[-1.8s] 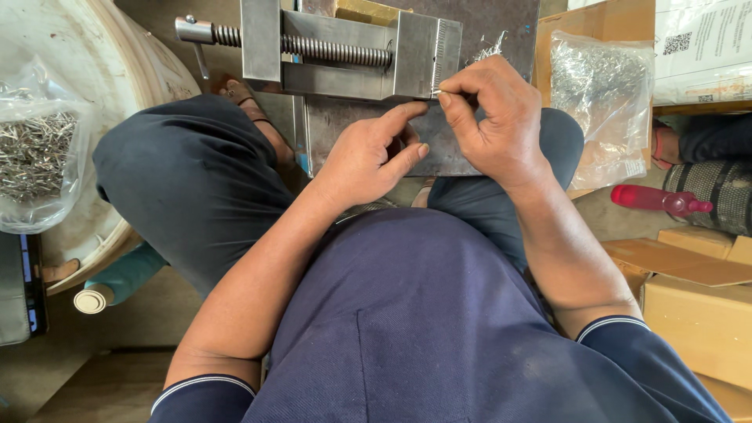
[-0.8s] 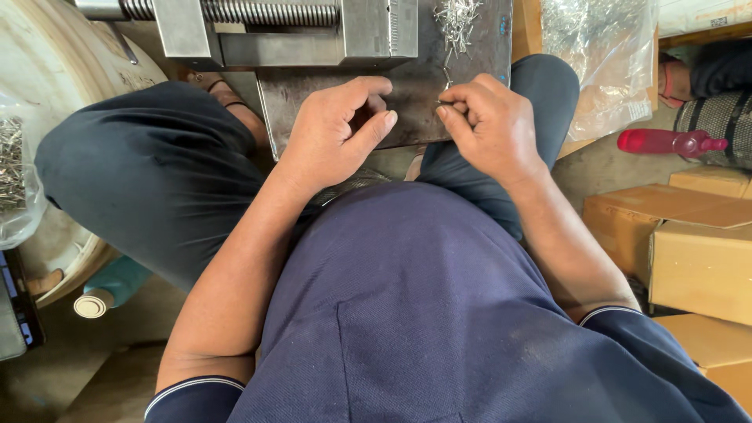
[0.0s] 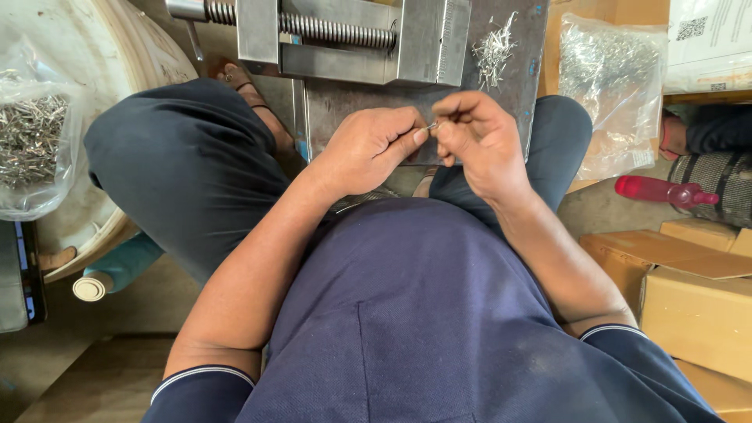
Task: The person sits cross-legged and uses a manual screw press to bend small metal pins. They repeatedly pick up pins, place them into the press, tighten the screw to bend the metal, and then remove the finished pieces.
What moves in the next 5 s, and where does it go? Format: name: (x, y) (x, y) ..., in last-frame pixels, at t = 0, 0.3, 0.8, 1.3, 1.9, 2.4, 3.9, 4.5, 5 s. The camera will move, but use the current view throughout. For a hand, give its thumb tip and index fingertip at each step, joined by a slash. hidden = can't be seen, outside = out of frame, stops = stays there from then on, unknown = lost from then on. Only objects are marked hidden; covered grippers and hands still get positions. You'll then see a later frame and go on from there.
small metal pin: (429, 127) (441, 109) (444, 76) (436, 78) hidden hidden hidden hidden hidden
small metal pin: hidden hidden hidden hidden (473, 118) (474, 123) (431, 89) (433, 85) (436, 81)
left hand: (426, 135)/(419, 137) (427, 139)/(431, 112) (428, 146)/(433, 94) (425, 145)/(429, 93) (424, 141)/(426, 110) (425, 144)/(429, 113) (423, 147)/(429, 98) stops
right hand: (443, 128)/(443, 111) (453, 107)/(462, 102) (454, 73)/(459, 68) (458, 75)/(462, 67) (490, 115)/(493, 105) (478, 114)/(486, 112) (437, 90)/(444, 82) (433, 85)/(446, 79) (435, 86)/(454, 72)

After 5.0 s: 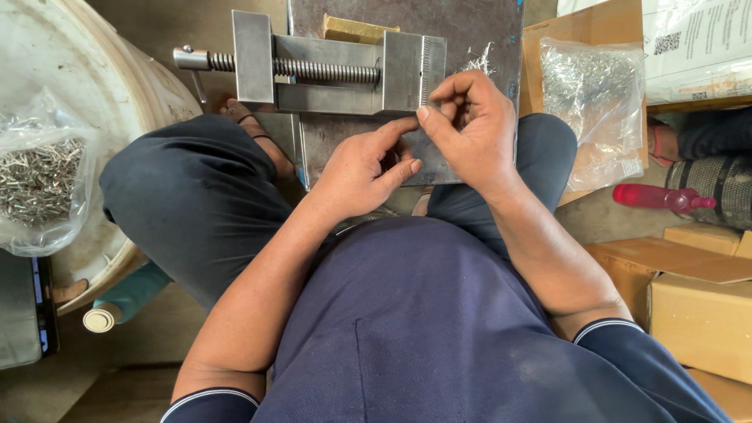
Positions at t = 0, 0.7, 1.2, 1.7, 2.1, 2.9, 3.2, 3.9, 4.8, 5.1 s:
steel screw vise: (335, 72) (335, 72) (335, 72) (341, 67) (335, 65) (333, 69) (338, 71) (332, 61) (324, 48) (332, 59)
brass bar: (358, 31) (358, 31) (358, 31) (358, 31) (358, 31) (358, 31) (358, 31) outside (497, 4) (465, 28)
left hand: (415, 167)/(418, 121) (365, 166)/(361, 162) (116, 18)/(154, 29) outside (208, 78)/(190, 60) outside outside outside (416, 111)/outside (401, 105)/(412, 26)
right hand: (422, 110)/(439, 97) (439, 135)/(455, 112) (472, 141)/(483, 125) (469, 143)/(478, 134) (467, 143)/(475, 137) (368, 100)/outside (380, 96)/outside outside/(305, 9) outside outside

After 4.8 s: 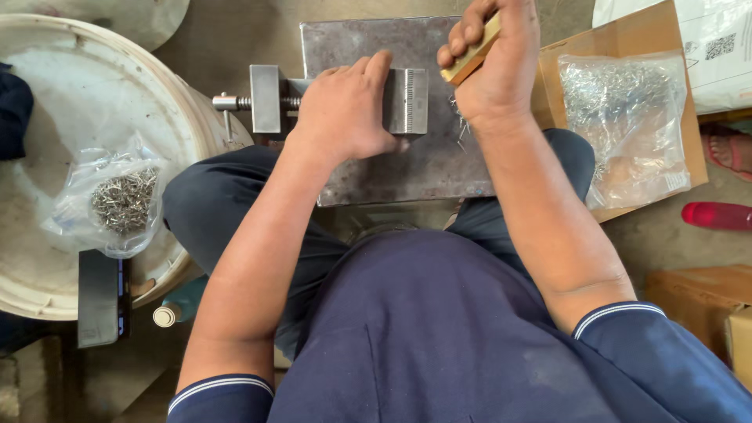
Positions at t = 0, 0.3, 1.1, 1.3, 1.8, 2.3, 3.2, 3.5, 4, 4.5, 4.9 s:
brass bar: (472, 53) (441, 78) (421, 89) hidden hidden hidden hidden hidden hidden (437, 62) (432, 69)
left hand: (402, 149)/(382, 56) (388, 145)/(391, 82) (383, 141)/(390, 87) (381, 140)/(385, 88) (385, 130)/(395, 82) (388, 134)/(390, 82) (392, 140)/(397, 77) (391, 142)/(393, 81) (386, 139)/(395, 81) stops
right hand: outside/(489, 17) outside/(470, 48) (436, 20)/(434, 72) (461, 20)/(448, 73) (426, 36)/(429, 85) (427, 68)/(436, 111) (436, 39)/(437, 92) (456, 41)/(446, 89) (439, 14)/(434, 64) outside/(451, 31) outside/(442, 39)

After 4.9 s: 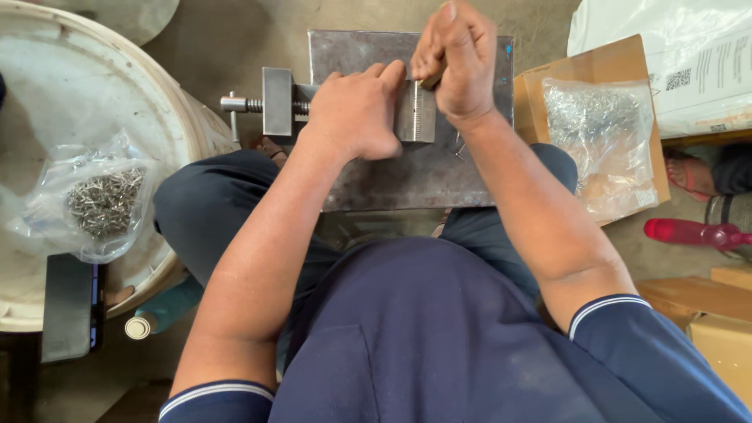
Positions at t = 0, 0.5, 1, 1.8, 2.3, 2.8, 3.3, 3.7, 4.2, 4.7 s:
steel screw vise: (343, 108) (331, 110) (304, 132) (341, 120) (350, 109) stops
brass bar: (430, 78) (370, 49) (372, 74) stops
left hand: (386, 140)/(393, 83) (332, 130)/(305, 92) (166, 79)/(199, 61) (223, 31)/(229, 47) (247, 85)/(241, 67) (230, 94)/(237, 85) (230, 88)/(240, 89) (228, 88)/(240, 87) (232, 87)/(244, 87) (227, 85)/(245, 95)
right hand: (455, 7)/(442, 49) (356, 63)/(364, 50) (335, 122)/(339, 83) (405, 118)/(422, 71) (453, 168)/(453, 150) (442, 172)/(444, 154) (437, 175)/(441, 158) (434, 174)/(438, 159) stops

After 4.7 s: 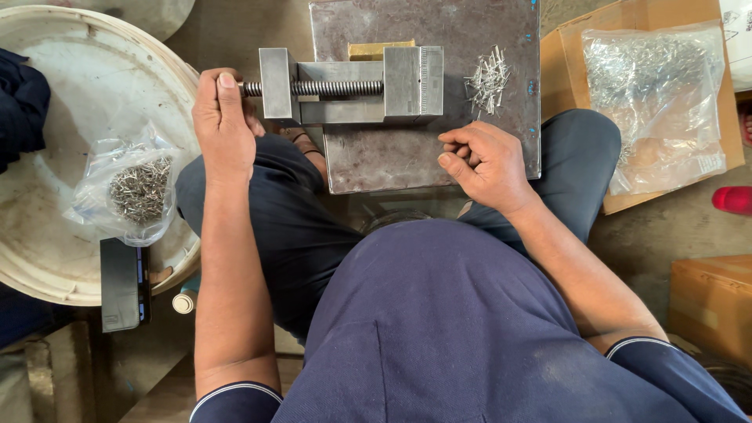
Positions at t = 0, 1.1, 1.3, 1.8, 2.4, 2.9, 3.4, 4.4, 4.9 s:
steel screw vise: (345, 87) (342, 87) (336, 92) (316, 97) (313, 106) stops
bunch of small metal pins: (421, 80) (421, 80) (421, 80) (402, 85) (403, 137) (399, 145) (390, 155) (128, 209) hidden
left hand: (224, 75)/(244, 83) (219, 76)/(234, 71) (204, 136)/(214, 131) (340, 111)/(424, 126) (333, 109)/(425, 120) (344, 111)/(413, 128) (371, 130)/(397, 131) (89, 200)/(102, 192) (44, 185)/(99, 170)
right hand: (442, 158)/(444, 140) (443, 153)/(448, 130) (441, 149)/(473, 87) (398, 153)/(394, 33) (401, 198)/(401, 108) (458, 148)/(463, 115) (431, 156)/(425, 129) (447, 142)/(451, 131) (436, 149)/(441, 138)

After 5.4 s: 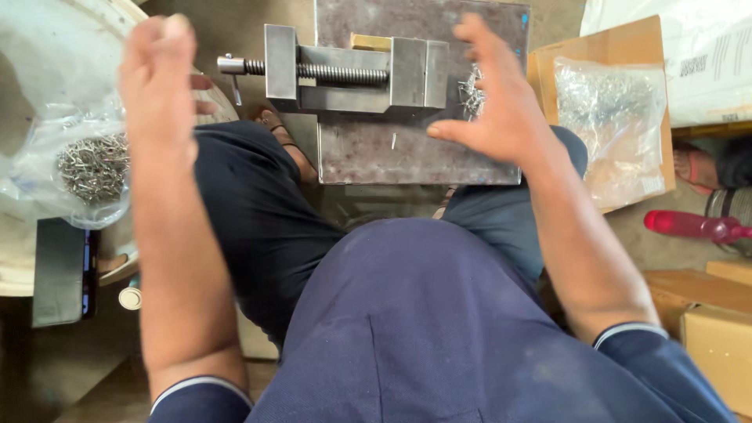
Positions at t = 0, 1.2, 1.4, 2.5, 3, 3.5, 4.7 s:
steel screw vise: (350, 74) (343, 71) (346, 86) (354, 55) (358, 65) stops
left hand: (175, 35)/(171, 26) (235, 42)/(234, 59) (236, 46)/(240, 67) (241, 35)/(248, 53) (363, 146)/(371, 154) (409, 136)/(411, 149) (408, 151)/(399, 152)
right hand: (441, 132)/(473, 27) (434, 110)/(432, 50) (430, 108)/(431, 51) (423, 112)/(433, 17) (434, 162)/(430, 123) (439, 164)/(427, 115) (441, 160)/(430, 126)

